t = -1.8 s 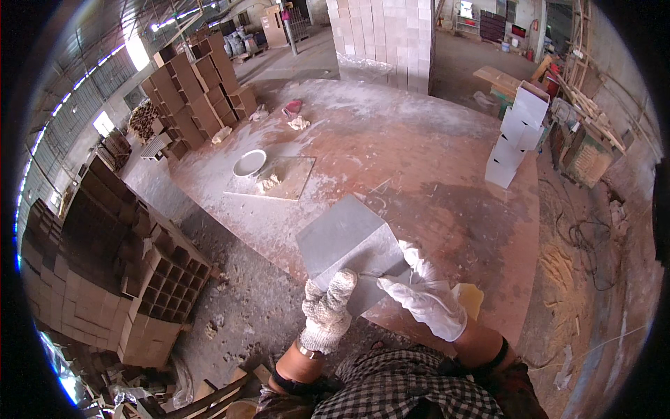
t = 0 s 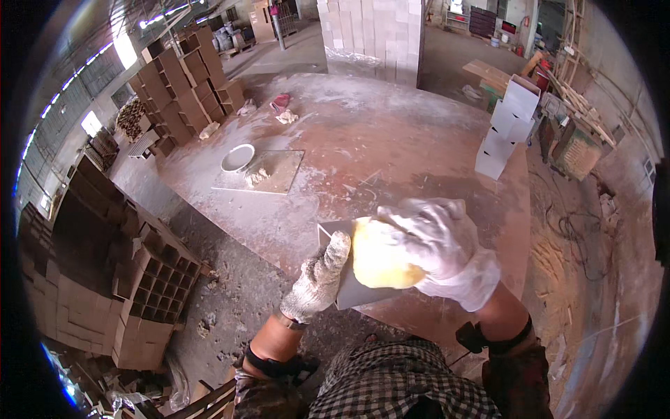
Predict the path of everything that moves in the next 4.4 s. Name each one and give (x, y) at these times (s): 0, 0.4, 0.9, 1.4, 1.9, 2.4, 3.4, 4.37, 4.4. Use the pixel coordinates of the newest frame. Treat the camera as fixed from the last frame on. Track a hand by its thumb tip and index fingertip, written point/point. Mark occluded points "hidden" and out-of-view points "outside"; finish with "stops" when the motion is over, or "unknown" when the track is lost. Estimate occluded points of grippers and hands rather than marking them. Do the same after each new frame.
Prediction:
white-painted open wooden box: (358, 267) (360, 243) (357, 249) (366, 222) (360, 209) (405, 216) (472, 114) (528, 115) (528, 113)
yellow sponge: (384, 255) (405, 310) (405, 240) (387, 278) (433, 297) (425, 191) (529, 235) (543, 198) (536, 203)
left hand: (337, 237)/(358, 230) (332, 223)/(344, 217) (324, 205)/(365, 204) (316, 190)/(367, 193) (311, 172)/(331, 168) (381, 155)/(402, 158) (451, 59)/(466, 75) (511, 63)/(515, 72) (512, 61)/(516, 69)
right hand: (406, 262)/(394, 232) (400, 323)/(381, 301) (417, 250)/(407, 214) (385, 291)/(354, 269) (427, 317)/(420, 281) (434, 217)/(419, 170) (519, 258)/(528, 222) (524, 198)/(524, 177) (520, 210)/(517, 189)

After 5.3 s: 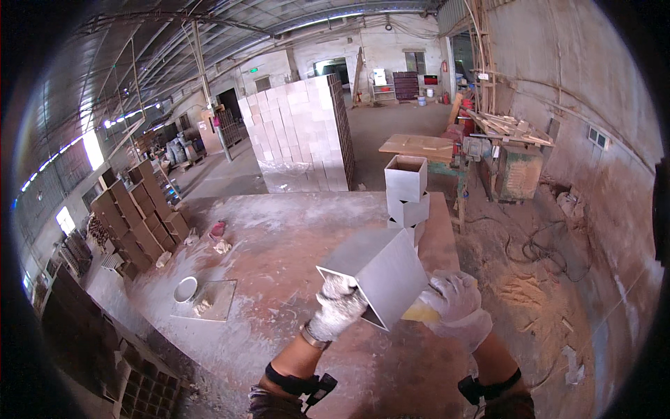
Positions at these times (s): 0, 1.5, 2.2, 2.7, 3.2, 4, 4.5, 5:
white-painted open wooden box: (377, 275) (368, 335) (322, 349) (330, 352) (336, 364) (336, 341) (343, 355) (310, 319)
yellow sponge: (424, 307) (459, 333) (404, 384) (381, 387) (332, 355) (342, 370) (327, 331) (351, 381)
left hand: (373, 288)/(372, 278) (363, 344)/(377, 316) (323, 364)/(328, 344) (315, 361)/(323, 343) (331, 349)/(338, 330) (348, 366)/(355, 341) (327, 339)/(341, 322) (281, 308)/(300, 300)
right hand: (424, 317)/(425, 292) (487, 303)/(440, 290) (409, 371)/(381, 361) (415, 385)/(387, 366) (350, 353)/(324, 336) (355, 368)/(324, 352) (349, 341)/(319, 310) (354, 385)/(330, 372)

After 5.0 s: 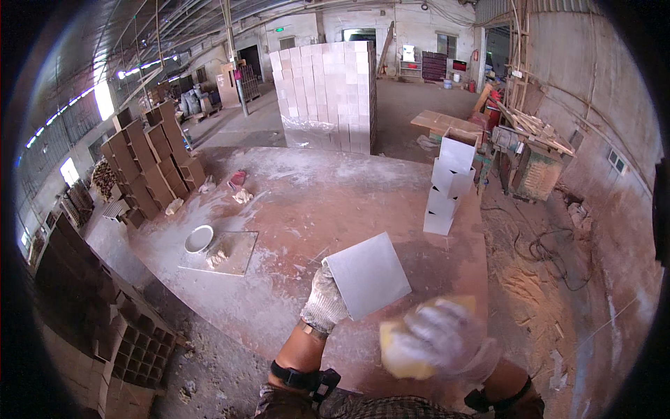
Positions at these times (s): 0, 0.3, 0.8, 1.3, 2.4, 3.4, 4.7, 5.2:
white-painted open wooden box: (367, 275) (366, 278) (374, 225) (443, 188) (444, 109) (445, 121) (471, 124) (468, 125)
yellow sponge: (419, 340) (426, 249) (445, 331) (505, 231) (483, 317) (483, 319) (489, 305) (491, 306)
left hand: (336, 262)/(358, 254) (364, 279)/(369, 259) (357, 211)/(377, 206) (443, 178)/(446, 177) (447, 94)/(438, 92) (452, 100)/(448, 106) (478, 110)/(464, 105) (481, 119)/(462, 111)
right hand: (417, 346)/(402, 331) (436, 265)/(432, 224) (446, 346)/(436, 320) (499, 247)/(497, 226) (482, 328)/(485, 306) (482, 328)/(483, 309) (489, 312)/(488, 298) (490, 317)/(492, 297)

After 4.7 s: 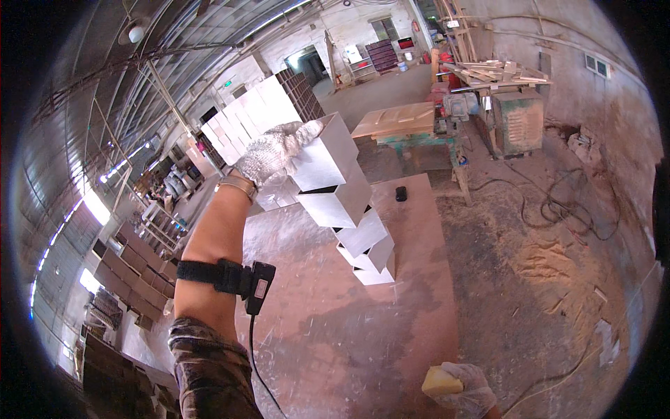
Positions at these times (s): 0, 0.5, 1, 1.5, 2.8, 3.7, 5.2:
yellow sponge: (441, 382) (445, 381) (451, 380) (451, 379) (450, 325) (404, 249) (399, 233)
left hand: (317, 130)/(308, 129) (339, 134)/(317, 135) (327, 138)/(308, 141) (320, 145)/(307, 142) (331, 232)/(325, 224) (336, 246)/(336, 228) (337, 244)/(336, 228)
right hand: (438, 393)/(442, 371) (441, 397)/(447, 368) (444, 395)/(453, 367) (438, 397)/(453, 363) (446, 339)/(460, 307) (401, 257)/(390, 245) (405, 246)/(398, 221)

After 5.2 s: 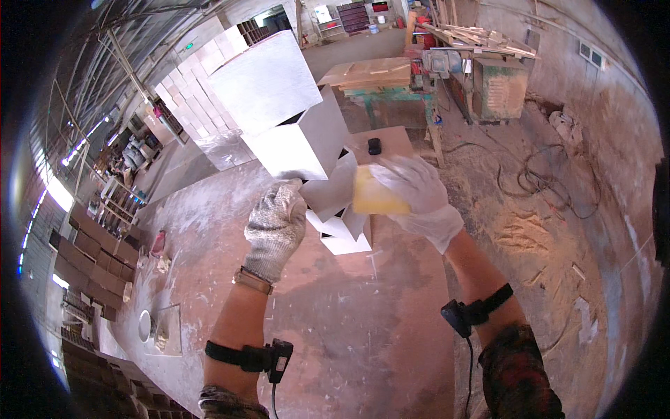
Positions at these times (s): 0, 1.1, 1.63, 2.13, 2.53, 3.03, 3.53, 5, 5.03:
yellow sponge: (381, 190) (355, 197) (347, 213) (367, 207) (403, 181) (411, 273) (394, 389) outside outside
left hand: (299, 205)/(296, 183) (301, 208)/(297, 188) (296, 203)/(296, 185) (296, 200)/(297, 183) (296, 197)/(299, 185) (293, 207)/(293, 189) (326, 398)/(319, 388) outside outside
right hand: (389, 207)/(381, 174) (358, 215)/(353, 179) (348, 228)/(342, 192) (368, 211)/(360, 173) (402, 173)/(402, 161) (406, 270)/(406, 253) (391, 390)/(384, 378) outside outside/(244, 418)

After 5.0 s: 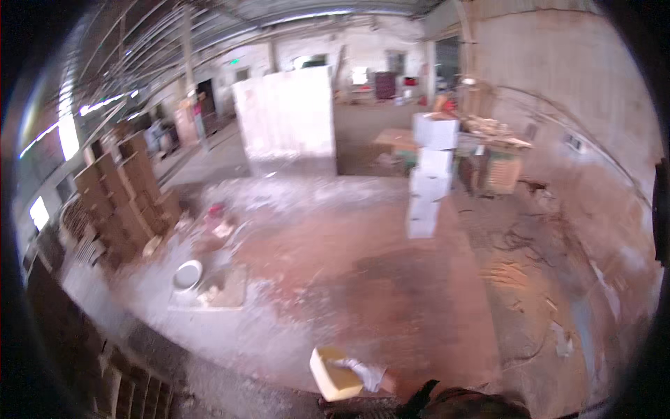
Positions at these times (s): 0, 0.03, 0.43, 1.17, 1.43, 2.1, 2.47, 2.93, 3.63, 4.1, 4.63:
yellow sponge: (335, 374) (328, 370) (287, 337) (236, 271) (238, 263) (245, 258) stops
round bowl of white paint: (188, 277) (188, 277) (188, 277) (188, 277) (188, 277) (197, 269) stops
left hand: outside/(268, 413) outside/(263, 416) outside (170, 332)/(174, 333) (176, 297)/(184, 301) (187, 287)/(187, 288) (190, 281)/(190, 282) (166, 292)/(172, 296) (134, 313)/(139, 314) (137, 312)/(142, 313) (182, 314)/(190, 312)
right hand: (337, 362)/(331, 362) (333, 360)/(327, 361) (293, 322)/(291, 323) (243, 262)/(247, 260) (242, 255)/(248, 254) (247, 254)/(253, 253) (272, 265)/(281, 261) (223, 298)/(229, 281) (206, 315)/(207, 300) (234, 300)/(237, 285) outside

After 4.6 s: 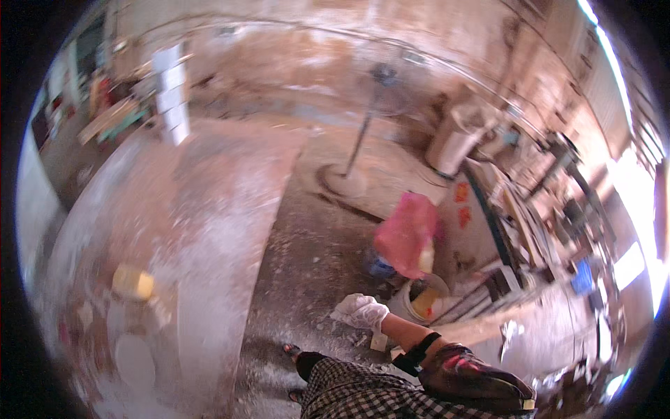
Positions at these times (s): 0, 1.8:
left hand: (203, 399)/(197, 391) (277, 289)/(278, 289)
right hand: (338, 319)/(340, 314) (452, 191)/(447, 180)

